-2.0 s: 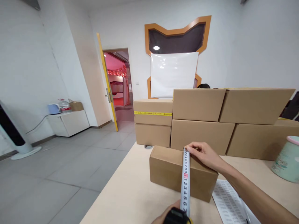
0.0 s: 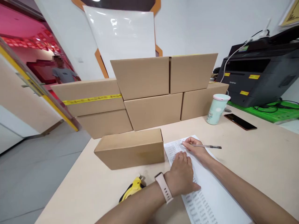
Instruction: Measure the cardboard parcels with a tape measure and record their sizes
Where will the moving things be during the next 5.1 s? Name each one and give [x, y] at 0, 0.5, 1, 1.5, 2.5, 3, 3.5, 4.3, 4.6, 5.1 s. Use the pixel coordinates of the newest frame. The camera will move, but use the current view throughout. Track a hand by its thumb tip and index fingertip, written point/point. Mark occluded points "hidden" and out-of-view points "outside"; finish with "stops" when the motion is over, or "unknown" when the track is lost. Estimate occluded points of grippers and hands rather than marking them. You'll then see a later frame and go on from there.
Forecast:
right hand: [182, 142]/[185, 144] [183, 144]/[188, 148] [185, 147]/[190, 149] [184, 147]/[190, 149] [186, 147]/[191, 149] stops

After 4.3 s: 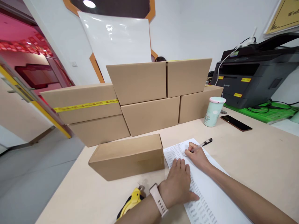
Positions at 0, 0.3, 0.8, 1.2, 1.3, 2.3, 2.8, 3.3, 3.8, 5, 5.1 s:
small cardboard parcel with shipping label: [129, 157] [129, 157] [129, 157] [129, 157] [129, 157] [129, 157] [130, 167] [129, 190] [134, 202] stops
yellow and black tape measure: [132, 202] [132, 202] [132, 202] [132, 202] [132, 202] outside [144, 213] outside outside [48, 217] [48, 218]
black and clear pen: [201, 146] [201, 146] [201, 146] [201, 145] [201, 145] [187, 164] stops
right hand: [187, 151]/[192, 152] [187, 151]/[192, 152] [187, 151]/[192, 152] [188, 151]/[192, 152] [188, 151]/[192, 152] [193, 145]/[190, 140] [150, 157]/[147, 139] [152, 188]/[140, 176] outside [169, 168]/[172, 174] [168, 169]/[171, 174]

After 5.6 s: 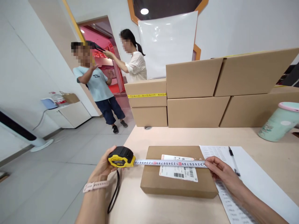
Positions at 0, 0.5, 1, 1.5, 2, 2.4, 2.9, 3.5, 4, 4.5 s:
yellow and black tape measure: [121, 158] [122, 158] [122, 158] [122, 158] [122, 158] [122, 159] [122, 159] [121, 161] outside outside
left hand: [119, 147]/[124, 153] [119, 148]/[125, 151] [119, 148]/[125, 152] [119, 148]/[125, 151] [118, 149]/[125, 152] [117, 149]/[126, 151] [118, 149]/[126, 152] [117, 150]/[125, 154] outside/[146, 190] outside/[197, 204]
right hand: [205, 161]/[205, 165] [206, 161]/[205, 166] [206, 160]/[206, 166] [206, 160]/[206, 166] [206, 160]/[206, 166] [206, 161]/[206, 167] [206, 161]/[205, 167] [206, 162]/[206, 167] [226, 147]/[222, 145] [180, 144]/[179, 146]

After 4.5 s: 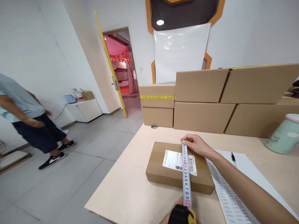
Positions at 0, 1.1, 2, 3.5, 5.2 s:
yellow and black tape measure: [182, 216] [183, 217] [183, 212] [180, 214] [179, 201]
left hand: [188, 214]/[194, 194] [189, 213]/[183, 187] [182, 211]/[184, 180] [181, 208]/[182, 181] [189, 193]/[175, 163]
right hand: [183, 141]/[182, 143] [181, 144]/[182, 146] [181, 144]/[181, 146] [181, 139]/[180, 142] [211, 127]/[203, 126]

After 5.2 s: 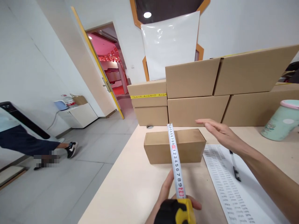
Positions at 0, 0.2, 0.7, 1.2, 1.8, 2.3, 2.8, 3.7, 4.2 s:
small cardboard parcel with shipping label: [175, 146] [175, 146] [175, 146] [175, 146] [175, 146] [175, 146] [175, 146] [166, 146] [166, 146]
yellow and black tape measure: [175, 212] [188, 209] [190, 214] [188, 213] [188, 213] [189, 214] [190, 214] [161, 214] [160, 211]
left hand: [185, 203]/[170, 166] [196, 204]/[175, 162] [203, 223]/[184, 170] outside/[184, 170] unknown
right hand: [206, 124]/[197, 123] [188, 126]/[180, 126] [177, 131]/[173, 136] [178, 134]/[176, 138] [177, 134]/[174, 138] [177, 133]/[174, 137] [178, 131]/[171, 130] [191, 152]/[185, 139] [231, 164]/[221, 158]

